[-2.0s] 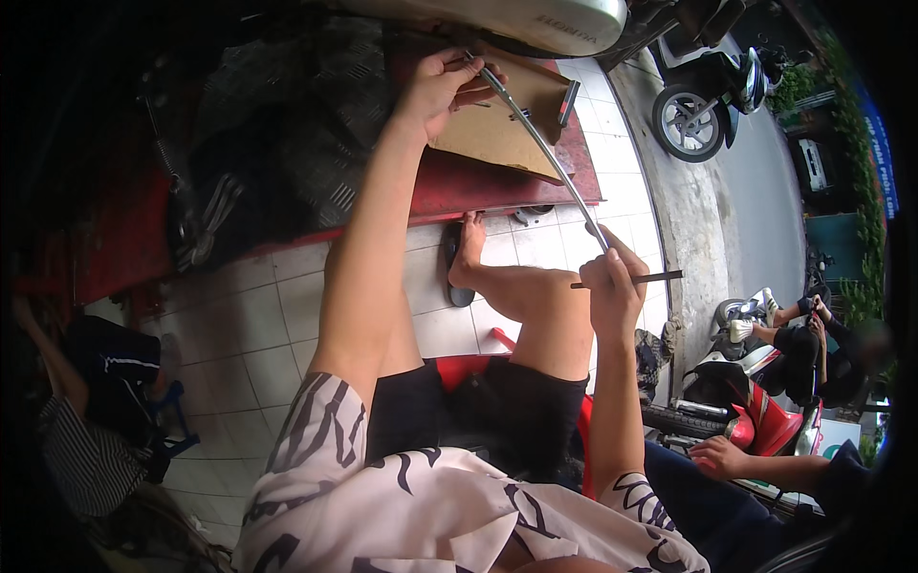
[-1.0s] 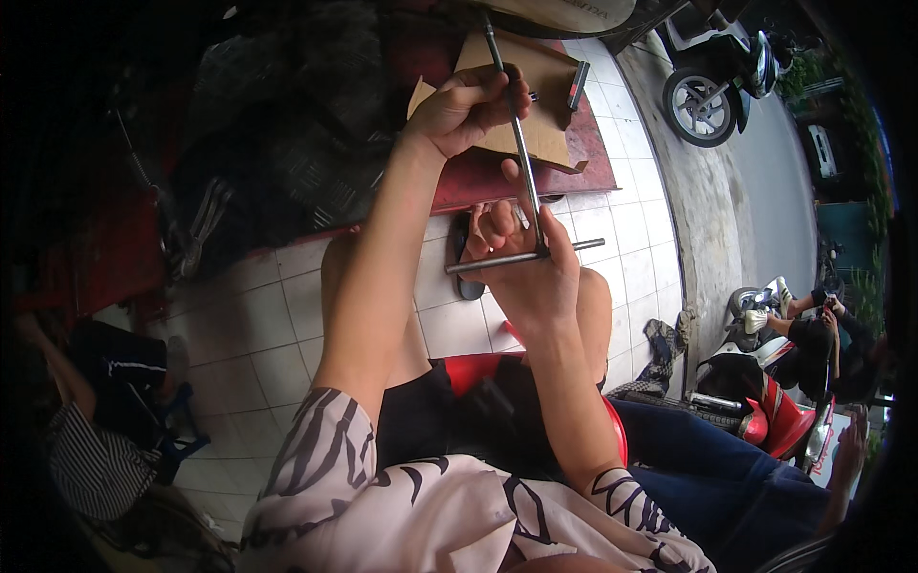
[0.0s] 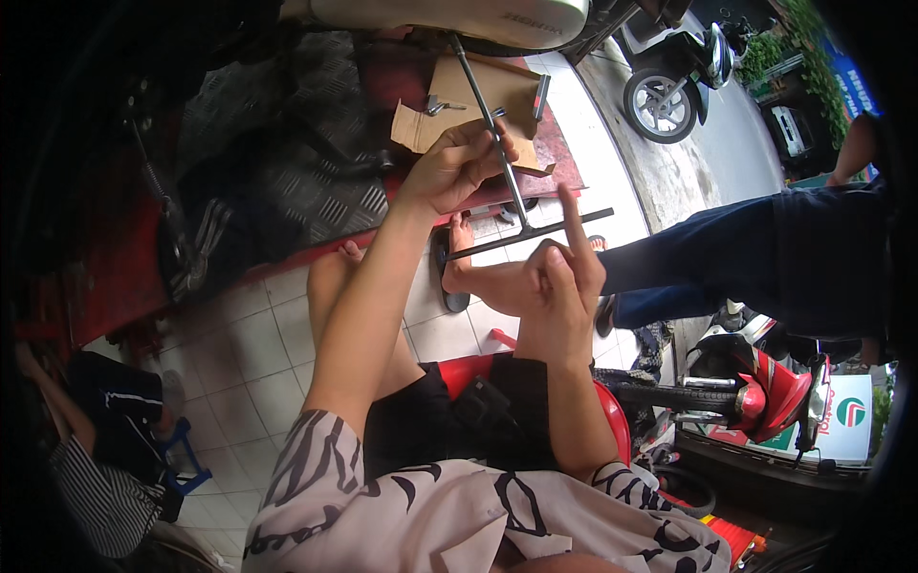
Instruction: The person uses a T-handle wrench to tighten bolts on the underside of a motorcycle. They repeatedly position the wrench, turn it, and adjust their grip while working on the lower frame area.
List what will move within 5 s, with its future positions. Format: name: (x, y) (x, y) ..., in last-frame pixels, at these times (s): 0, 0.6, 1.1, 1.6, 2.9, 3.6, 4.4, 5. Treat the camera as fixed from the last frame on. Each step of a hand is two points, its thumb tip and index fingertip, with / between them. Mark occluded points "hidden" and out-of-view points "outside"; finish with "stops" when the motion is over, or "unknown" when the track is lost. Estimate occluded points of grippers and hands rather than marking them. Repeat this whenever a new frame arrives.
metal T-handle wrench: (496, 140) (504, 143) (493, 139) (493, 138) (475, 142) (491, 138) stops
left hand: (481, 130)/(503, 124) (488, 120)/(508, 122) (470, 107)/(492, 112) (469, 99)/(488, 104) (456, 82)/(473, 87) (469, 91)/(492, 94) (484, 107)/(501, 110) (479, 100)/(498, 109)
right hand: (553, 249)/(562, 195) (542, 271)/(546, 220) (527, 272)/(532, 203) (527, 275)/(522, 215) (466, 314)/(455, 241) (501, 237)/(489, 226) (525, 271)/(536, 203) (513, 271)/(533, 204)

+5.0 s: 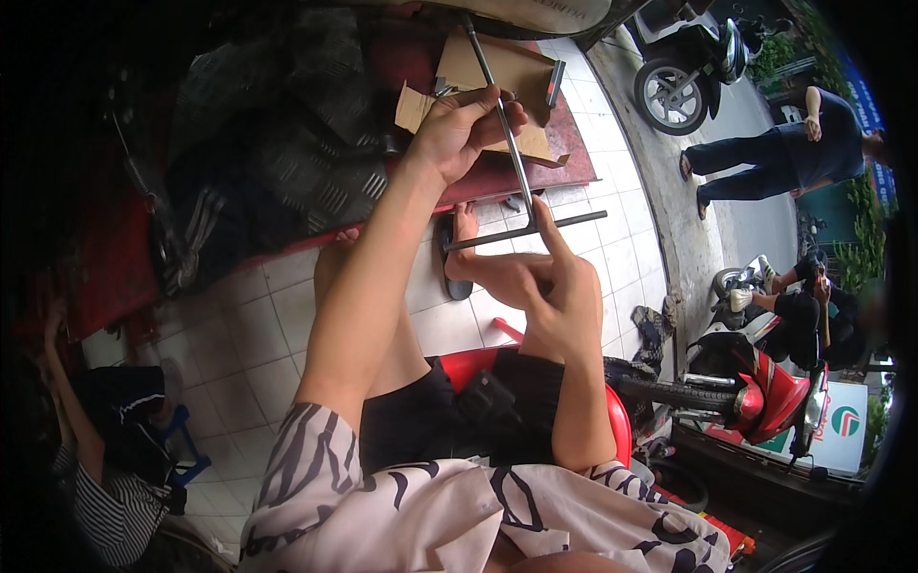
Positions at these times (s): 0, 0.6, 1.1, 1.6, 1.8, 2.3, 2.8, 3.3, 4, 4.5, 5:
metal T-handle wrench: (505, 125) (505, 129) (508, 135) (553, 157) (566, 153) (531, 146) (499, 161) (491, 161) (446, 174) (425, 142) (414, 127)
small steel bolt: hidden hidden hidden hidden hidden (425, 74) (412, 61) (397, 64) (389, 52) (373, 12) hidden
left hand: (486, 86)/(506, 95) (484, 84)/(505, 98) (427, 85)/(424, 88) (437, 99)/(428, 98) (434, 100)/(435, 100) (427, 86)/(424, 87) (412, 74)/(422, 72) (394, 77)/(410, 70) (403, 79)/(403, 77) (382, 37)/(387, 37) (378, 36)/(386, 43)
right hand: (519, 271)/(542, 200) (502, 220)/(506, 201) (503, 211)/(517, 226) (608, 228)/(598, 253) (607, 226)/(598, 249) (589, 224)/(585, 251) (558, 238)/(557, 260) (560, 227)/(558, 258) (472, 260)/(475, 222) (449, 245)/(464, 173) (442, 251)/(452, 176)

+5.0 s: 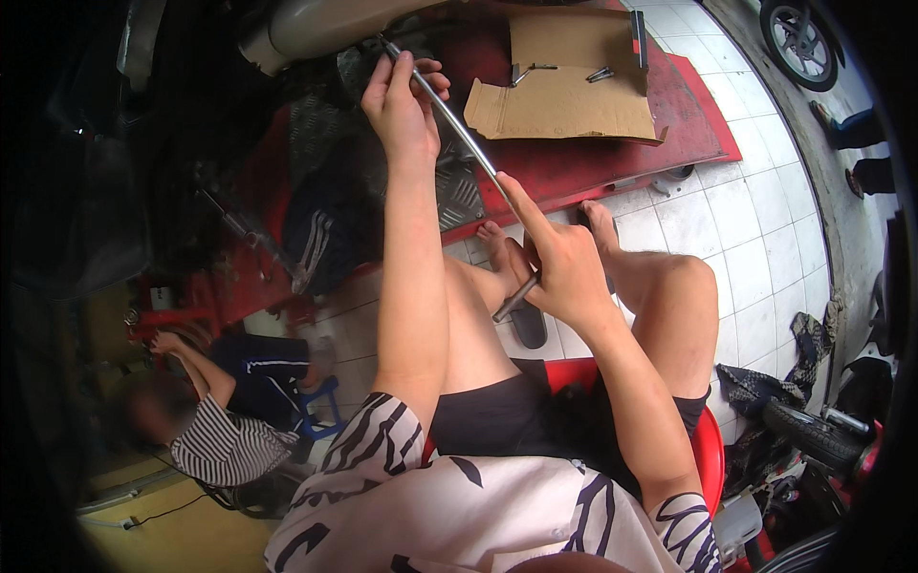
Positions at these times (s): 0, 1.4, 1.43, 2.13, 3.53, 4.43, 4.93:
metal T-handle wrench: (462, 132) (431, 148) (439, 146) (461, 143) (449, 151) (447, 145) (439, 144)
left hand: (402, 54)/(412, 58) (405, 128)/(420, 116) (415, 126)/(429, 115) (443, 130)/(465, 115) (427, 102)/(452, 94) (431, 94)/(455, 89) (417, 94)/(441, 86)
right hand: (520, 254)/(510, 175) (568, 273)/(600, 225) (556, 279)/(582, 233) (540, 303)/(534, 267) (492, 321)/(485, 236) (487, 331)/(463, 258) (481, 332)/(468, 233)

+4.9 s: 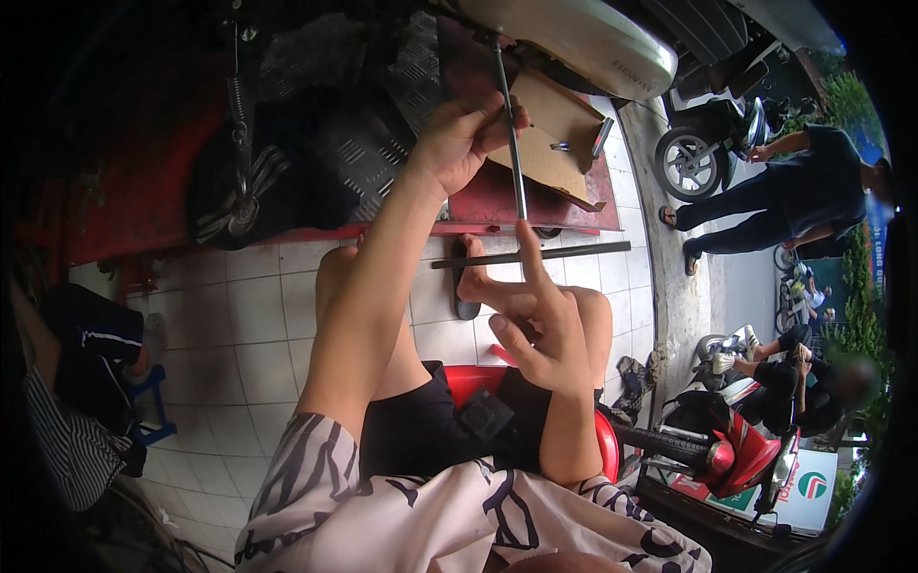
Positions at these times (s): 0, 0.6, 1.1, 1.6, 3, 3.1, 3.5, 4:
metal T-handle wrench: (514, 150) (510, 155) (484, 149) (516, 153) (597, 203) (591, 203) (581, 205) (557, 193)
small steel bolt: hidden hidden hidden hidden hidden hidden (496, 109) (499, 86)
left hand: (492, 96)/(512, 103) (498, 98)/(517, 107) (476, 86)/(499, 94) (498, 116)/(521, 118) (506, 122)/(502, 118) (500, 117)/(496, 114) (504, 105)/(500, 104) (497, 83)/(498, 85)
right hand: (496, 319)/(520, 231) (491, 318)/(502, 249) (476, 296)/(481, 269) (566, 240)/(511, 240) (612, 256)/(597, 230) (607, 256)/(593, 230) (604, 260)/(590, 234) (605, 262)/(589, 239)

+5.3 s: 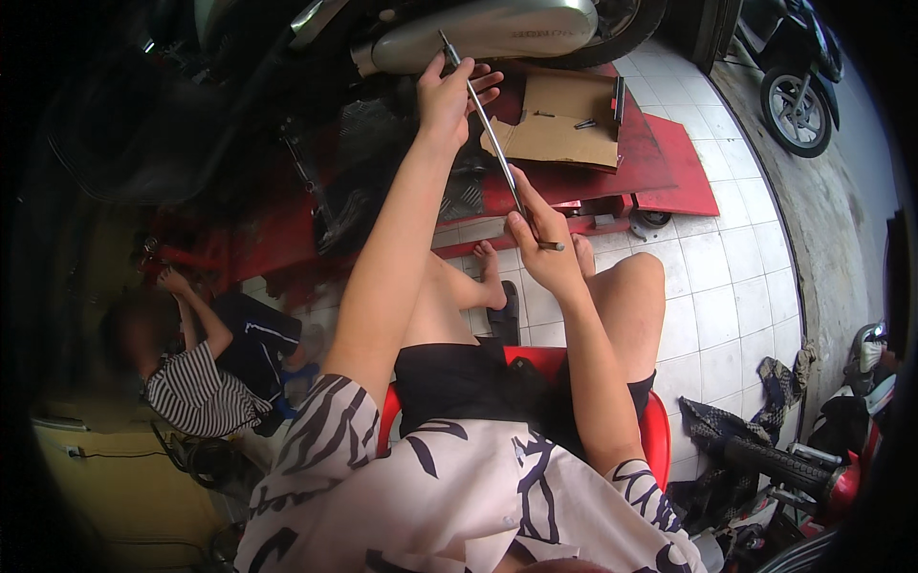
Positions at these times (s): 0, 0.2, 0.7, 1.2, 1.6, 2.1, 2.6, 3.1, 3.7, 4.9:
metal T-handle wrench: (492, 140) (523, 117) (526, 72) (526, 63) (527, 60) (512, 77) (517, 58) (529, 70) (554, 60) (536, 57)
small steel bolt: (443, 37) (477, 5) hidden hidden hidden hidden hidden hidden hidden hidden
left hand: (470, 59)/(469, 56) (501, 31)/(500, 29) (498, 3)/(503, 11) outside/(505, 8) (504, 43)/(536, 38) (494, 63)/(513, 61) (532, 85)/(550, 73) (535, 76)/(560, 76) (556, 64)/(577, 67) (531, 62)/(555, 62)
right hand: (511, 215)/(515, 164) (534, 193)/(541, 140) (544, 141)/(542, 92) (535, 125)/(540, 95) (525, 85)/(511, 77) (554, 198)/(568, 172) (498, 159)/(495, 141) (555, 246)/(542, 155) (613, 201)/(634, 123) (577, 211)/(590, 141)

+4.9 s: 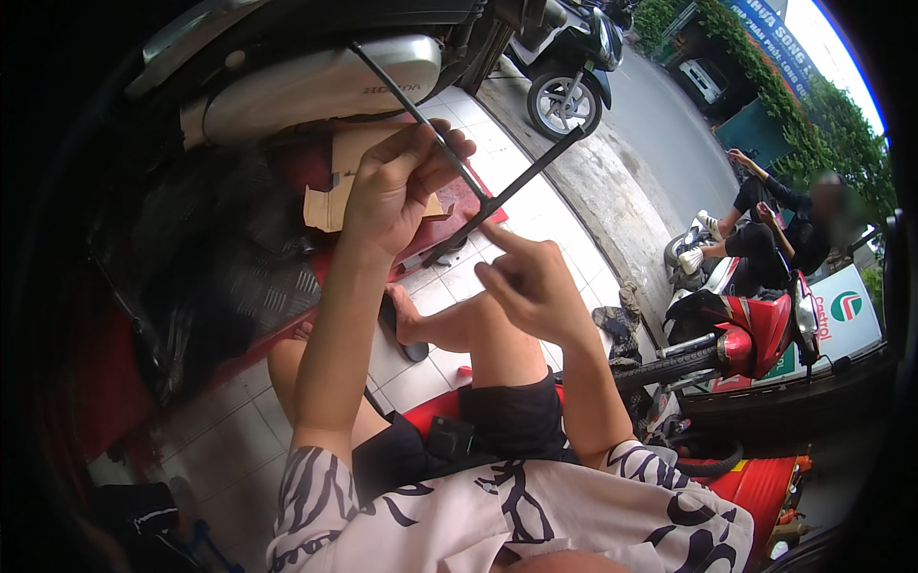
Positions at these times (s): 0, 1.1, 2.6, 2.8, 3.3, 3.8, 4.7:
metal T-handle wrench: (426, 126) (431, 129) (420, 121) (416, 125) (425, 123) (436, 123) (468, 205)
left hand: (418, 131)/(441, 130) (424, 128)/(442, 127) (405, 111)/(429, 104) (402, 111)/(424, 103) (404, 112)/(425, 102) (404, 115)/(428, 107) (353, 174)/(356, 169)
right hand: (488, 277)/(483, 208) (502, 223)/(518, 187) (494, 256)/(502, 176) (456, 310)/(434, 239) (511, 208)/(547, 186) (503, 116)/(429, 146) (543, 270)/(504, 244)

